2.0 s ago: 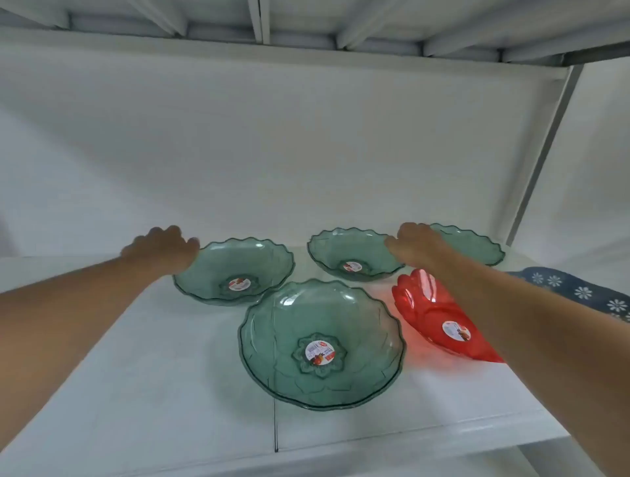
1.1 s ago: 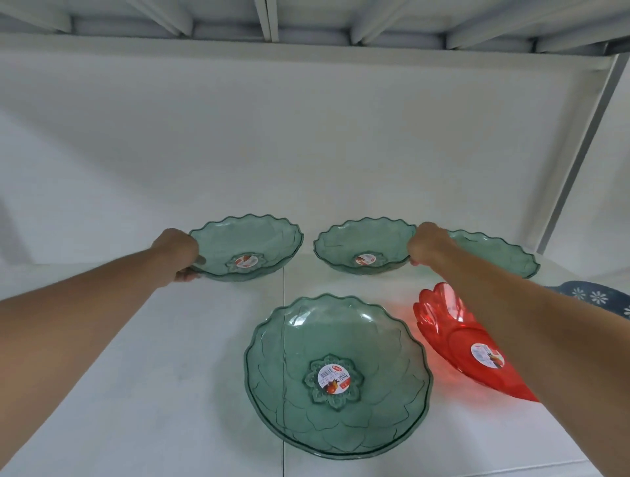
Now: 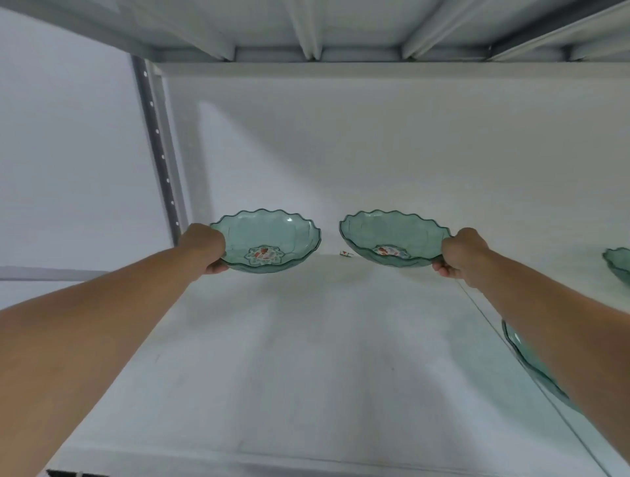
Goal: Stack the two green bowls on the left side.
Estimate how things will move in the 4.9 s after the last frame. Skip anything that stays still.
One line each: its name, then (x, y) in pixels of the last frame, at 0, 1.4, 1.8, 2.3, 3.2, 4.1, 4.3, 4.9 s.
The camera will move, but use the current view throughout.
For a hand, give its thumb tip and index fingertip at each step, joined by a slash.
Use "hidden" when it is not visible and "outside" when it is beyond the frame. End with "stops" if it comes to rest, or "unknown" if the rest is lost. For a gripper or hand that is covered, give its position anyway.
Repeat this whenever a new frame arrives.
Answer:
green scalloped bowl: (265, 241) (259, 258) stops
green scalloped bowl: (395, 239) (359, 264) stops
green scalloped bowl: (532, 362) (532, 362) (532, 362) (532, 362) (537, 342) (595, 249) (589, 241) (553, 241)
green scalloped bowl: (619, 265) (619, 265) (619, 265) (619, 265) (619, 265) (619, 265) (619, 265) outside
left hand: (220, 254)/(222, 254) (300, 218)/(295, 208) (368, 240)/(360, 232) (519, 286)/(480, 288) (533, 370)/(552, 381) (607, 263)/(623, 268) (596, 256)/(614, 262) (548, 258)/(556, 262)
right hand: (450, 251)/(442, 253) (353, 239)/(361, 225) (422, 261)/(432, 244) outside/(619, 288) outside outside outside outside

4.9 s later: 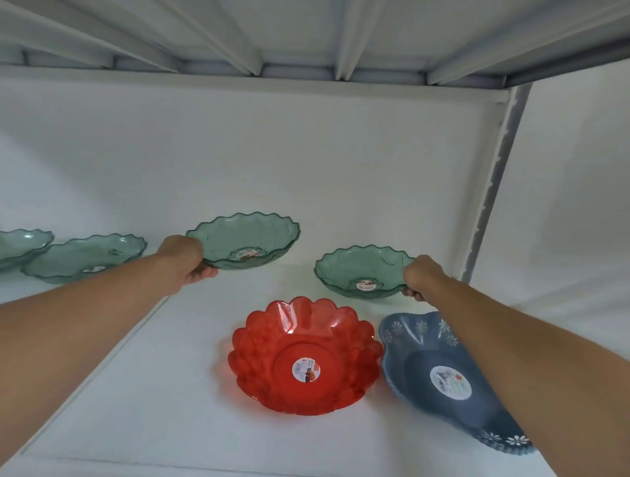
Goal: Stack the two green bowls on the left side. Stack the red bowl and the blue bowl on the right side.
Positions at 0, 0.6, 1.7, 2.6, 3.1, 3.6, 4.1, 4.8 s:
green scalloped bowl: (243, 240) (97, 239) outside outside outside stops
green scalloped bowl: (365, 271) (286, 242) (111, 240) (84, 255) (90, 253) stops
left hand: (193, 254)/(208, 258) (26, 257)/(54, 257) outside outside outside outside outside/(7, 228) (13, 313)/(72, 302)
right hand: (414, 280)/(406, 286) (338, 255)/(329, 261) (147, 256)/(148, 256) (117, 255)/(123, 258) (121, 253)/(141, 257) (22, 227)/(63, 214) (9, 256)/(56, 243) (85, 376)/(154, 333)

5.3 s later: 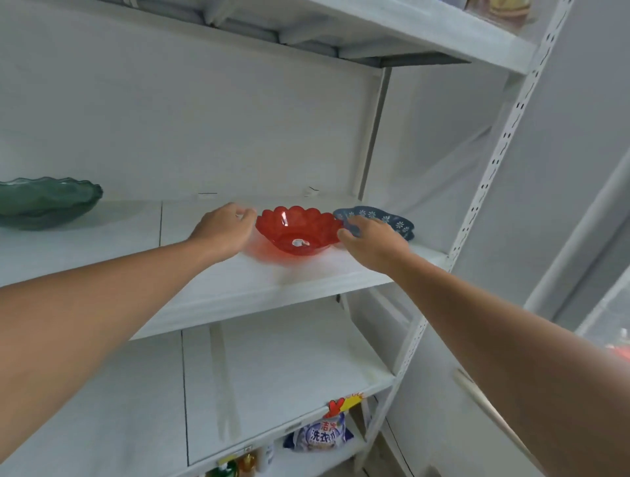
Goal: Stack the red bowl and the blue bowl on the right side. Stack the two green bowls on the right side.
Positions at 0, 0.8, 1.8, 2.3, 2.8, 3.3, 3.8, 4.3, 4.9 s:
red scalloped bowl: (299, 230) (299, 230) (49, 241) outside outside outside outside outside outside
blue flower-patterned bowl: (379, 221) (379, 221) (234, 221) (128, 235) (75, 238) (34, 244) (37, 267) outside outside
left hand: (250, 210)/(244, 220) (266, 218)/(247, 210) outside outside outside outside outside outside outside
right hand: (344, 229)/(348, 220) (409, 225)/(414, 230) (281, 219)/(276, 224) (185, 234)/(176, 240) (137, 238)/(129, 247) (86, 249)/(77, 256) (76, 263)/(83, 275) outside (26, 201)/(64, 200)

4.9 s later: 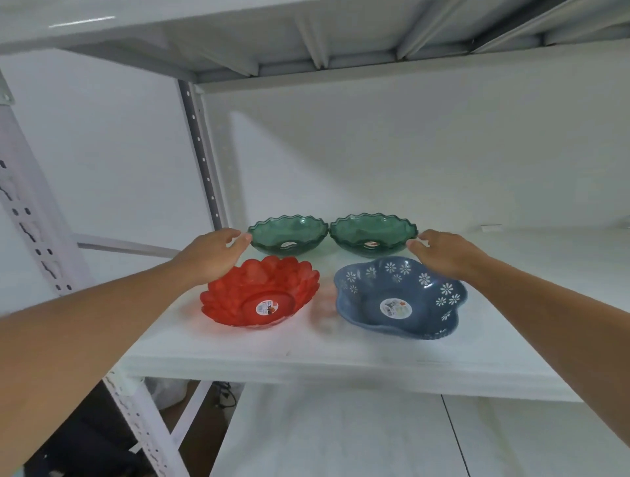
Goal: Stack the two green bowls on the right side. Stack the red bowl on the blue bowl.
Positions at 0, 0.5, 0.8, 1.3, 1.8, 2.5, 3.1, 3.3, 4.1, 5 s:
green scalloped bowl: (287, 238) (287, 238) (287, 238) (290, 230) (339, 219) (419, 213) (525, 220) (551, 230) (563, 233) (568, 233)
green scalloped bowl: (373, 238) (373, 238) (373, 238) (380, 232) (447, 228) (548, 237) outside outside stops
green scalloped bowl: (287, 234) (287, 234) (287, 234) (290, 227) (339, 216) (419, 209) (525, 217) (551, 227) (563, 229) (568, 228)
green scalloped bowl: (373, 234) (373, 234) (373, 234) (380, 229) (446, 225) (547, 233) outside outside outside outside
left hand: (249, 234)/(242, 233) (253, 214)/(242, 214) (258, 225)/(242, 230) (259, 236)/(266, 241) (306, 228)/(314, 232) (381, 227)/(391, 230) (484, 231)/(495, 233) (510, 238)/(520, 240) (533, 240)/(531, 244) (613, 218)/(558, 212)
right hand: (409, 240)/(418, 238) (400, 221)/(415, 223) (404, 228)/(418, 236) (424, 237)/(416, 244) (494, 231)/(484, 238) outside/(610, 250) outside outside outside outside

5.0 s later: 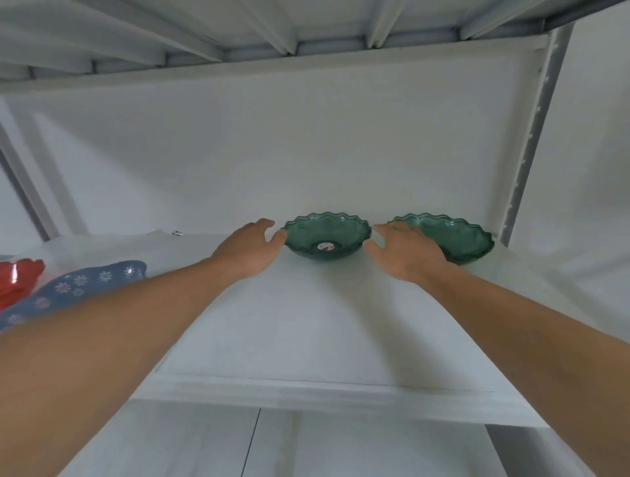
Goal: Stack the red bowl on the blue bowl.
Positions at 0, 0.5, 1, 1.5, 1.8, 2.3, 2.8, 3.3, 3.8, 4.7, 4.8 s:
red scalloped bowl: (17, 280) (17, 280) (17, 280) (17, 280) (17, 280) outside (44, 264) (118, 265) (183, 271) (293, 297) (298, 306)
blue flower-patterned bowl: (74, 288) (74, 288) (74, 288) (74, 288) (74, 288) (70, 302) (63, 292) (153, 319) (242, 324) (504, 353) (510, 357)
left hand: (283, 229)/(271, 220) (181, 264)/(188, 247) (77, 274)/(92, 256) outside outside outside outside (54, 273)/(60, 276) (129, 277)/(134, 282) (236, 304)/(246, 305) (239, 312)/(249, 314)
right hand: (369, 240)/(377, 227) (234, 283)/(262, 264) (167, 286)/(198, 267) (83, 282)/(125, 264) (73, 274)/(119, 262) (119, 313)/(123, 317) (150, 313)/(149, 317) (277, 336)/(283, 330) (380, 326)/(369, 330) (561, 333)/(549, 335) (555, 330)/(549, 336)

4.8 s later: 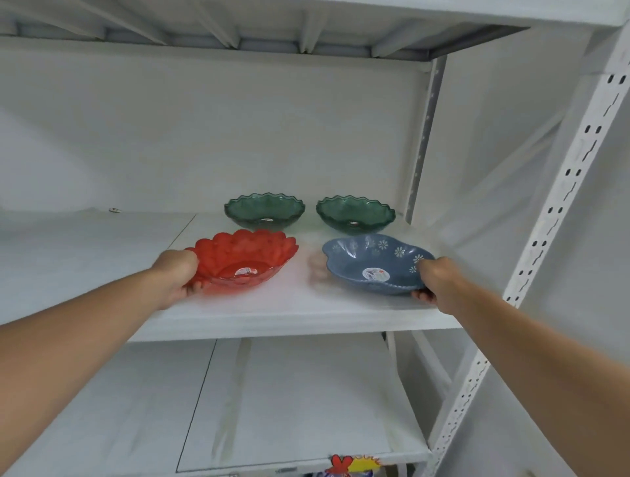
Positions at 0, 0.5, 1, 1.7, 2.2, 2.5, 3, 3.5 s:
red scalloped bowl: (242, 259) (243, 261) (243, 261) (243, 261) (243, 247) (275, 218) (371, 232) (371, 261)
blue flower-patterned bowl: (378, 264) (357, 267) stops
left hand: (190, 266)/(199, 268) (187, 227)/(177, 243) (185, 215)/(187, 231) (184, 296)/(186, 250) (215, 273)/(212, 239) (247, 240)/(245, 209) (344, 257)/(341, 227) (350, 282)/(345, 251)
right hand: (423, 268)/(421, 273) (414, 242)/(438, 239) (321, 236)/(337, 221) (267, 293)/(280, 241) (263, 272)/(278, 237) (296, 243)/(309, 216) (392, 258)/(403, 234) (394, 286)/(403, 254)

